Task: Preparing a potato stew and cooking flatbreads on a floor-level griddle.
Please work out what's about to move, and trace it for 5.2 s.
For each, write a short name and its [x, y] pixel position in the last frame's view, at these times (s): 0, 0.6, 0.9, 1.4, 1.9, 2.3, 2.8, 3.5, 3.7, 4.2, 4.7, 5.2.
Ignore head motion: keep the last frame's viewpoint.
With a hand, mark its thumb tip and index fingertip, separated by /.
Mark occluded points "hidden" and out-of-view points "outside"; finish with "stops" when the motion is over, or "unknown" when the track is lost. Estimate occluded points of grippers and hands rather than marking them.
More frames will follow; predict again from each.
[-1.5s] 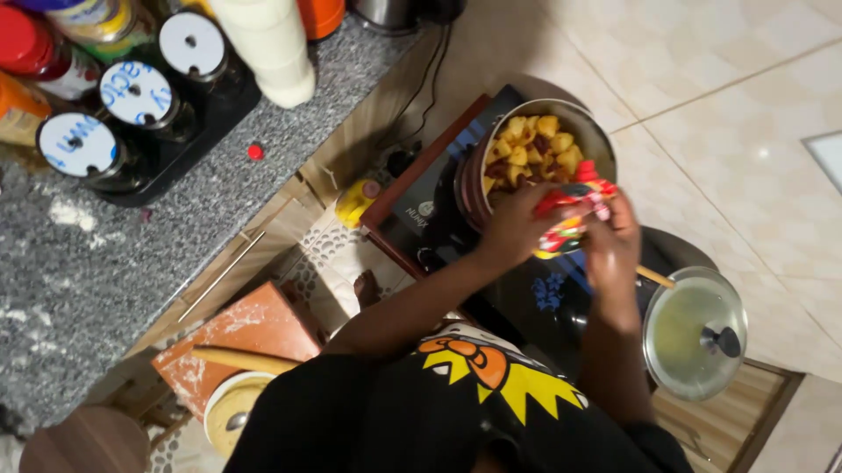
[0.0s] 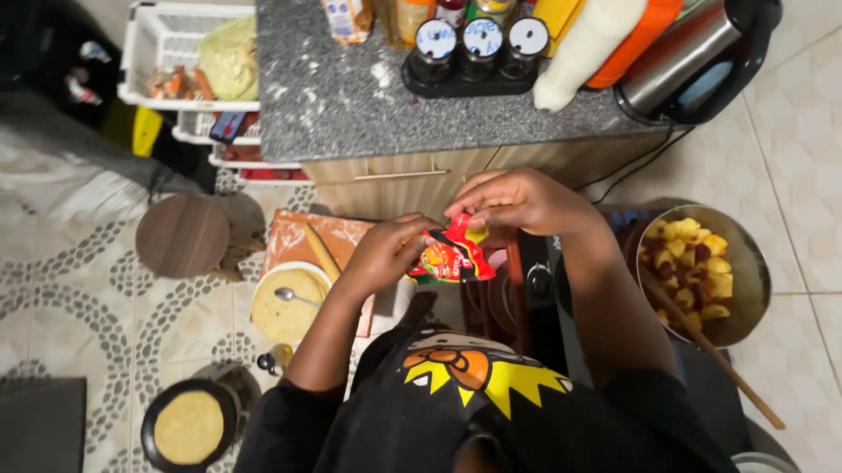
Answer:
red sauce pouch: [451, 256] [367, 468] outside outside outside [179, 470] outside outside outside outside outside outside
small red cap: [462, 217] [367, 413] outside outside outside [146, 432] outside outside outside outside outside outside
dark gray refrigerator door: [39, 423] [39, 423] [39, 423] [39, 423] [39, 423] [39, 423] [39, 423] [39, 423] [39, 423] outside outside outside
left hand: [434, 236]/[443, 227] [350, 436]/[355, 417] outside outside outside [180, 444]/[186, 427] [195, 442]/[195, 432] outside outside outside outside outside
right hand: [469, 225]/[450, 211] [371, 452]/[358, 411] outside outside outside [137, 457]/[135, 437] [158, 460]/[177, 439] outside outside outside outside outside

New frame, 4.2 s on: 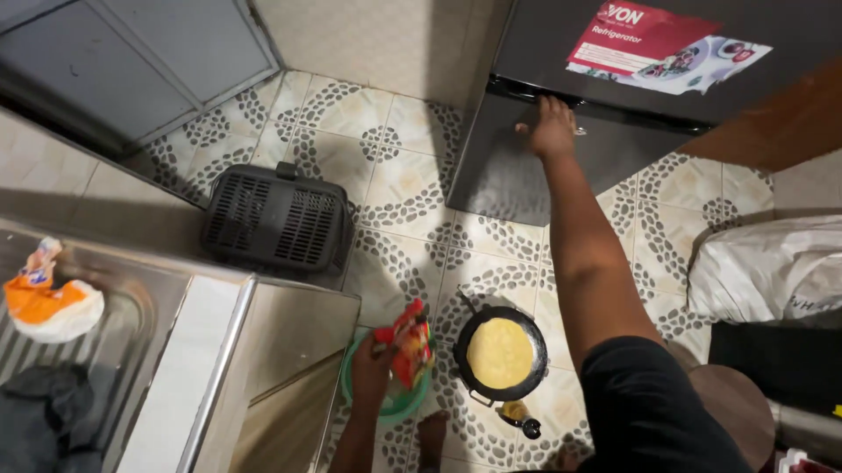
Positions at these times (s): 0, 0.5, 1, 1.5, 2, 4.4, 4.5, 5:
red sauce pouch: [408, 344] [431, 205] [513, 183] [514, 216] [513, 214] hidden hidden hidden
small red cap: [417, 306] [396, 192] [486, 178] hidden hidden hidden hidden hidden
dark gray refrigerator door: [559, 155] [579, 174] [602, 198] [597, 197] [592, 196] outside stops
left hand: [396, 344]/[393, 339] [413, 217]/[403, 220] [496, 205]/[487, 195] [510, 229]/[505, 218] [497, 233]/[502, 217] outside outside outside
right hand: [518, 124]/[542, 95] [547, 200]/[558, 191] [574, 235]/[581, 224] [575, 235]/[581, 227] [567, 232]/[573, 226] outside outside outside

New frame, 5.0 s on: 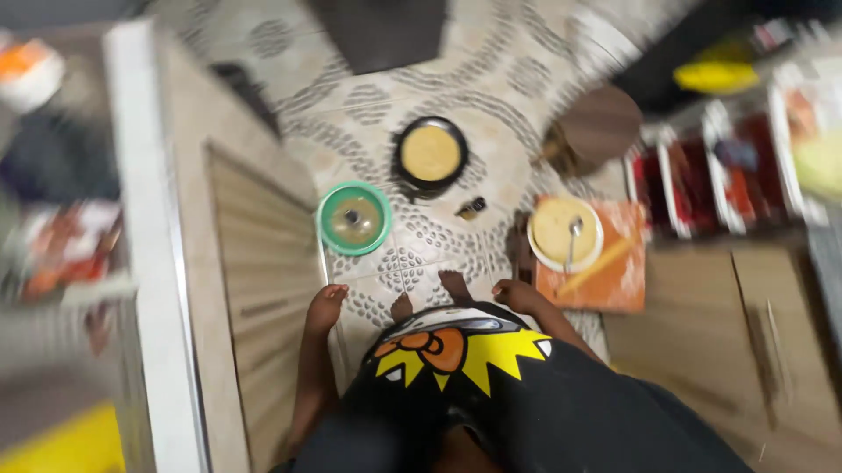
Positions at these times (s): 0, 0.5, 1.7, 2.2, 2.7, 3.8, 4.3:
left hand: [347, 286]/[348, 286] [475, 252]/[472, 253] [619, 383]/[607, 370] [662, 405]/[647, 392] [645, 384]/[630, 370] [645, 376]/[634, 372] [634, 371]/[622, 366]
right hand: [495, 298]/[494, 292] outside outside outside outside outside outside

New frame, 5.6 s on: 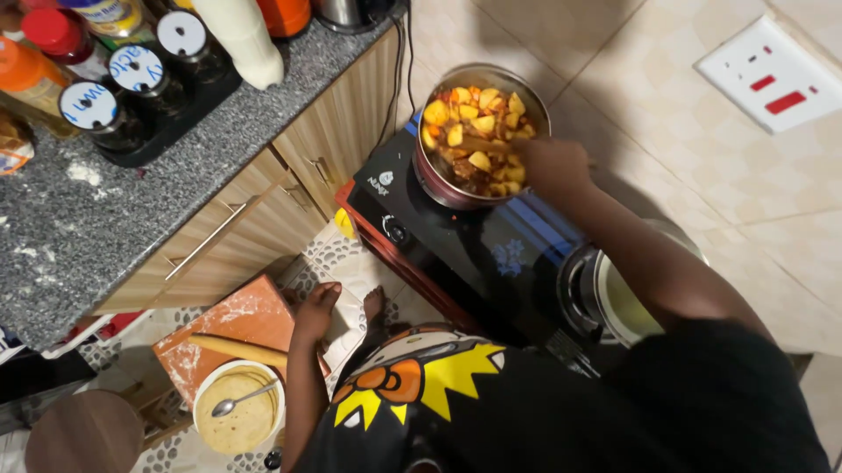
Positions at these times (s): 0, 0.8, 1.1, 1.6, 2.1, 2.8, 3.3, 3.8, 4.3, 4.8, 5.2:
wooden cooking spoon: [500, 147] [497, 130] hidden hidden hidden hidden hidden hidden hidden hidden hidden
metal spoon: [239, 399] [239, 399] [239, 399] [239, 399] [239, 402] [211, 447] outside outside outside outside outside
oil bottle with black top: [274, 459] [274, 459] [274, 459] [274, 459] [274, 459] [274, 459] [274, 459] [289, 454] [287, 448] outside outside
left hand: [338, 287]/[337, 286] [319, 346]/[325, 348] [353, 425]/[354, 411] outside outside outside outside [291, 453]/[283, 461] [290, 448]/[293, 446] outside outside
right hand: [529, 162]/[518, 155] [528, 151]/[533, 148] [522, 175]/[524, 164] [362, 411]/[371, 397] [267, 401]/[262, 389] [217, 446]/[219, 445] outside outside outside outside outside

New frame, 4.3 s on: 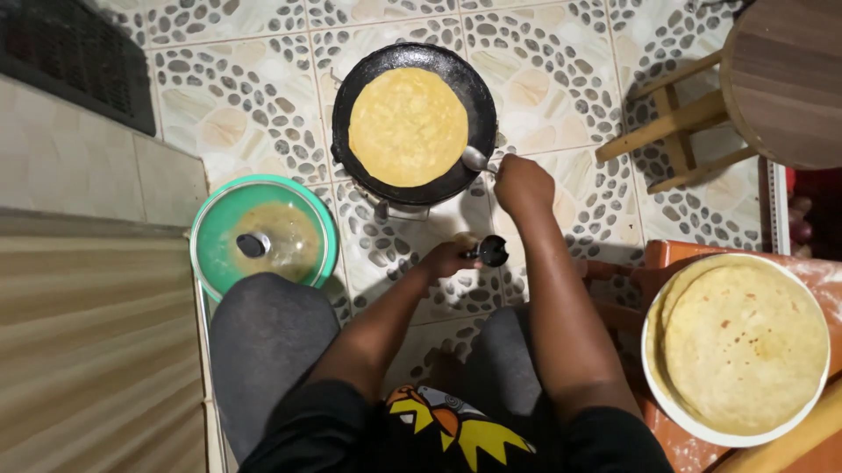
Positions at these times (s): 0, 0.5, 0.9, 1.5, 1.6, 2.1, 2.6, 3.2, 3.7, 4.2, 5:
metal spoon: [482, 163] [491, 103] [474, 94] [468, 113] [456, 119] [387, 161] [399, 164] [388, 118] [421, 165] [448, 170] [397, 147]
oil bottle with black top: [483, 251] [393, 210] [323, 107] [356, 175] [339, 168] [346, 119] [322, 139] [310, 130] [328, 142] [344, 186] [332, 173]
left hand: [488, 264]/[477, 258] [413, 203]/[396, 223] [375, 81]/[346, 87] [387, 136]/[360, 139] [370, 137]/[345, 140] [353, 98]/[345, 121] [284, 116]/[313, 158] [280, 119]/[301, 151] [339, 135]/[337, 154] [393, 173]/[377, 179] [326, 151]/[330, 173]
right hand: [499, 172]/[504, 176] [508, 131]/[510, 132] [493, 124]/[490, 126] [480, 132]/[480, 133] [472, 139]/[470, 136] [417, 172]/[407, 170] [424, 163]/[419, 164] [415, 134]/[406, 135] [443, 179]/[438, 178] [467, 177]/[463, 177] [407, 148]/[401, 148]

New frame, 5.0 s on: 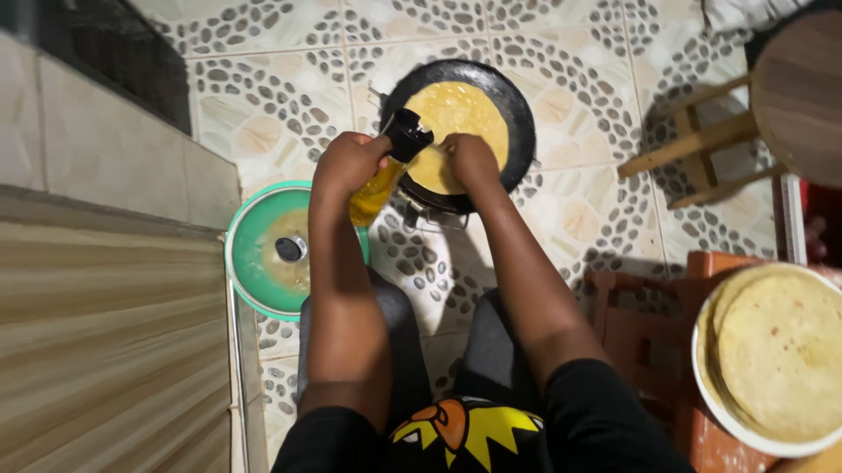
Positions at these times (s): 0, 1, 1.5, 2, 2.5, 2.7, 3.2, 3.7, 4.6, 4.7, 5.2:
metal spoon: [438, 148] [417, 143] [405, 125] [514, 138] [488, 155] [493, 130] [469, 168] [485, 139] [430, 156] [439, 122] [441, 90]
oil bottle with black top: [384, 168] [337, 133] [335, 132] [328, 126] [331, 125] [332, 127] [330, 126] [328, 128] [315, 125] stops
left hand: [387, 145]/[387, 167] [330, 120]/[340, 140] [326, 121]/[337, 140] [318, 115]/[328, 137] [323, 116]/[332, 137] [323, 116]/[332, 137] [321, 116]/[330, 137] [320, 116]/[329, 137] [306, 121]/[316, 139] stops
right hand: [450, 150]/[443, 150] [445, 153]/[435, 146] [436, 139]/[424, 130] [533, 157]/[526, 151] [504, 166]/[506, 167] [512, 135]/[513, 138] [491, 179]/[489, 174] [506, 166]/[503, 163] [455, 174]/[448, 169] [458, 145]/[454, 141] [453, 114]/[446, 111]

